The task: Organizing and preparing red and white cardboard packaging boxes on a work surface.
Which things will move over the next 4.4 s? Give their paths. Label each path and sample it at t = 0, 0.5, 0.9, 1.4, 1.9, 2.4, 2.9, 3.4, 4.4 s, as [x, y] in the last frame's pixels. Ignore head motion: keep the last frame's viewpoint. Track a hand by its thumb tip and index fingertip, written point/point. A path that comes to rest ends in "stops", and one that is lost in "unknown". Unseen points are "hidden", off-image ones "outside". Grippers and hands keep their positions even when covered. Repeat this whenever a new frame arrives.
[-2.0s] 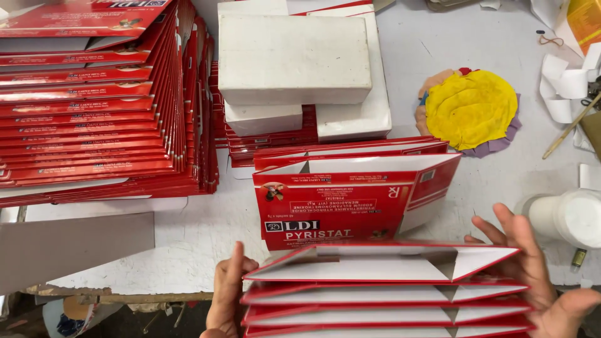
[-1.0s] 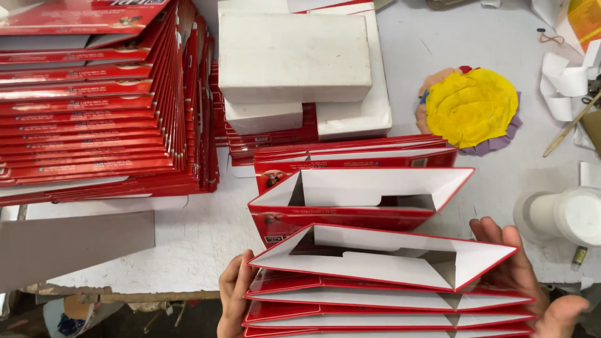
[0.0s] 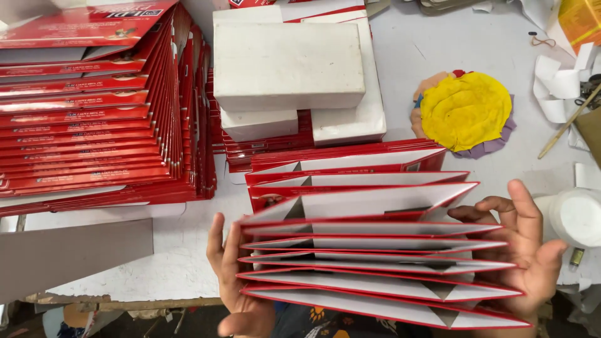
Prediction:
bundle of flat red cartons: [376, 253] [357, 241] [359, 209] [371, 274] [364, 259] [359, 246] [351, 231] [336, 235] [357, 205]
left hand: [216, 326]/[237, 225] [285, 229]/[245, 198] [291, 219]/[264, 201] [288, 316]/[229, 281] [294, 306]/[252, 260] [291, 308]/[247, 262] [296, 287]/[216, 227] [279, 225]/[247, 198] [265, 274]/[169, 141]
right hand: [567, 241]/[497, 187] [538, 215]/[449, 179] [429, 219]/[464, 179] [460, 302]/[491, 248] [452, 298]/[468, 242] [446, 285]/[464, 239] [417, 271]/[470, 196] [409, 221]/[418, 179] [447, 241]/[467, 141]

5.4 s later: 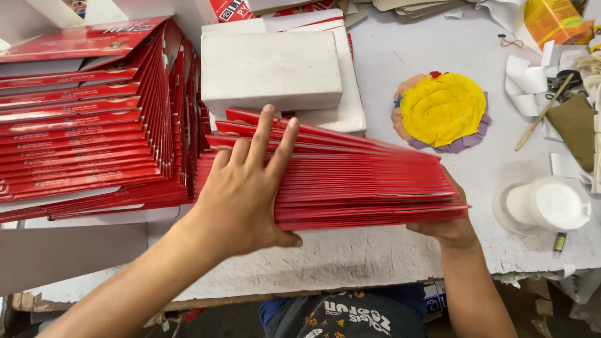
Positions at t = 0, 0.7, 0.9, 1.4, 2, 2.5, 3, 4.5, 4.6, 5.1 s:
bundle of flat red cartons: [333, 178] [317, 191] [324, 211] [330, 202] [321, 200] [366, 187] [461, 46] [424, 62] stops
yellow cloth pad: [441, 110] [441, 110] [441, 110] [435, 99] outside stops
bundle of flat red cartons: [80, 105] [80, 105] [80, 105] [80, 105] [80, 105] [80, 105] [80, 105] [37, 121] [27, 121] [40, 110]
left hand: [296, 250]/[289, 119] [306, 251]/[296, 146] [296, 271]/[311, 172] [299, 254]/[290, 160] [298, 247]/[290, 160] [249, 290]/[167, 211] [214, 268]/[173, 223] [111, 136]/[100, 118] [100, 141]/[92, 124] [89, 225]/[21, 218]
right hand: [407, 221]/[418, 158] [386, 324]/[439, 184] [366, 287]/[357, 189] [415, 120]/[435, 92] [398, 265]/[438, 116] [388, 232]/[380, 154] [495, 54]/[480, 51] [135, 96]/[148, 88] [133, 95]/[145, 88] [163, 69]/[174, 63]

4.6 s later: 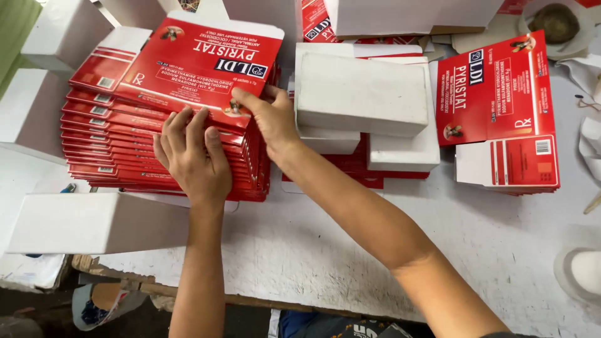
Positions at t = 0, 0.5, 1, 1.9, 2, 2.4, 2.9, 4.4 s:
bundle of flat red cartons: [169, 99] [192, 92] [421, 183] [455, 240] [446, 249] [439, 250] [435, 188] [426, 226]
single red carton: hidden hidden [565, 126] [456, 198] [435, 185] [448, 205] outside hidden
left hand: [212, 127]/[205, 111] [206, 199]/[158, 180] [360, 228]/[340, 187] [410, 265]/[469, 200] [415, 296]/[466, 214] [403, 276]/[447, 204] [405, 203]/[368, 165] [325, 252]/[346, 169]
right hand: [239, 92]/[246, 89] [283, 77]/[289, 72] [452, 279]/[516, 236] [498, 221]/[493, 187] [498, 214]/[485, 213] [500, 230]/[486, 240] outside [483, 282]/[500, 204]

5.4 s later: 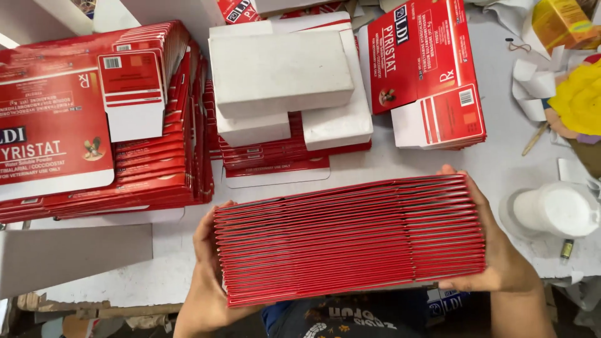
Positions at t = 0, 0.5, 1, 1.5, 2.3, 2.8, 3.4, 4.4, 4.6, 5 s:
bundle of flat red cartons: [349, 239] [352, 222] [350, 225] [351, 247] [356, 254] [355, 258] [353, 255] [344, 258] [342, 257] [336, 254]
left hand: [277, 300]/[212, 204] [265, 279]/[225, 198] [263, 282]/[218, 194] [267, 303]/[202, 204] [255, 291]/[223, 212] [263, 314]/[225, 215] [260, 312]/[223, 220] [218, 287]/[214, 226] [210, 265]/[203, 226] [191, 237]/[200, 231]
right hand: [443, 284]/[462, 175] [445, 270]/[474, 146] [444, 266]/[456, 153] [440, 290]/[465, 186] [441, 288]/[474, 190] [443, 290]/[472, 192] [436, 277]/[466, 189] [425, 288]/[469, 196] [428, 281]/[471, 196] [427, 270]/[468, 195]

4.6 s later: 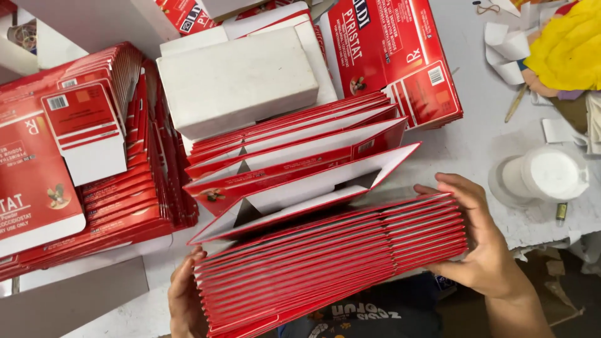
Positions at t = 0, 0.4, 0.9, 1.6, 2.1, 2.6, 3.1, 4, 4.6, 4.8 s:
bundle of flat red cartons: [331, 263] [328, 258] [324, 254] [338, 263] [330, 254] [304, 194] [328, 238] [325, 231] [327, 231] [321, 216]
left hand: [201, 296]/[189, 257] [182, 267]/[190, 258] [240, 313]/[192, 252] [275, 322]/[200, 248] [268, 312]/[192, 254] [246, 246]/[204, 209] [261, 288]/[197, 256] [265, 297]/[187, 267] [271, 298]/[204, 265] [260, 297]/[197, 276]
right hand: [418, 270]/[444, 179] [417, 259]/[441, 178] [413, 256]/[434, 180] [413, 266]/[426, 182] [405, 261]/[425, 173] [381, 202]/[388, 148] [406, 237]/[439, 178] [410, 248]/[449, 184] [399, 244]/[442, 177] [400, 245]/[443, 187]

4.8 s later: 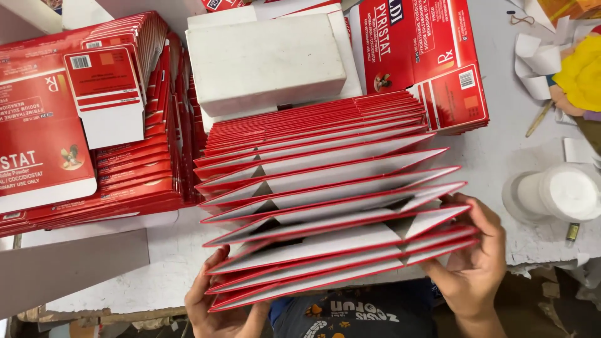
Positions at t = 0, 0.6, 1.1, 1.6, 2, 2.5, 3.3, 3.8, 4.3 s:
bundle of flat red cartons: [338, 216] [332, 208] [316, 165] [338, 216] [319, 185] [371, 127] [417, 66] [419, 54] [420, 57]
left hand: [266, 290]/[204, 262] [289, 316]/[196, 262] [253, 196]/[239, 174] [254, 278]/[239, 228] [327, 292]/[368, 162] [362, 176]/[323, 107] [387, 95]/[357, 31] [389, 167]/[388, 118] [68, 143]/[18, 129]
right hand: [416, 255]/[472, 202] [401, 279]/[471, 187] [380, 176]/[397, 131] [400, 218]/[416, 158] [399, 230]/[399, 169] [466, 212]/[448, 149] [461, 53]/[461, 39] [484, 12]/outside [125, 42]/[137, 23]

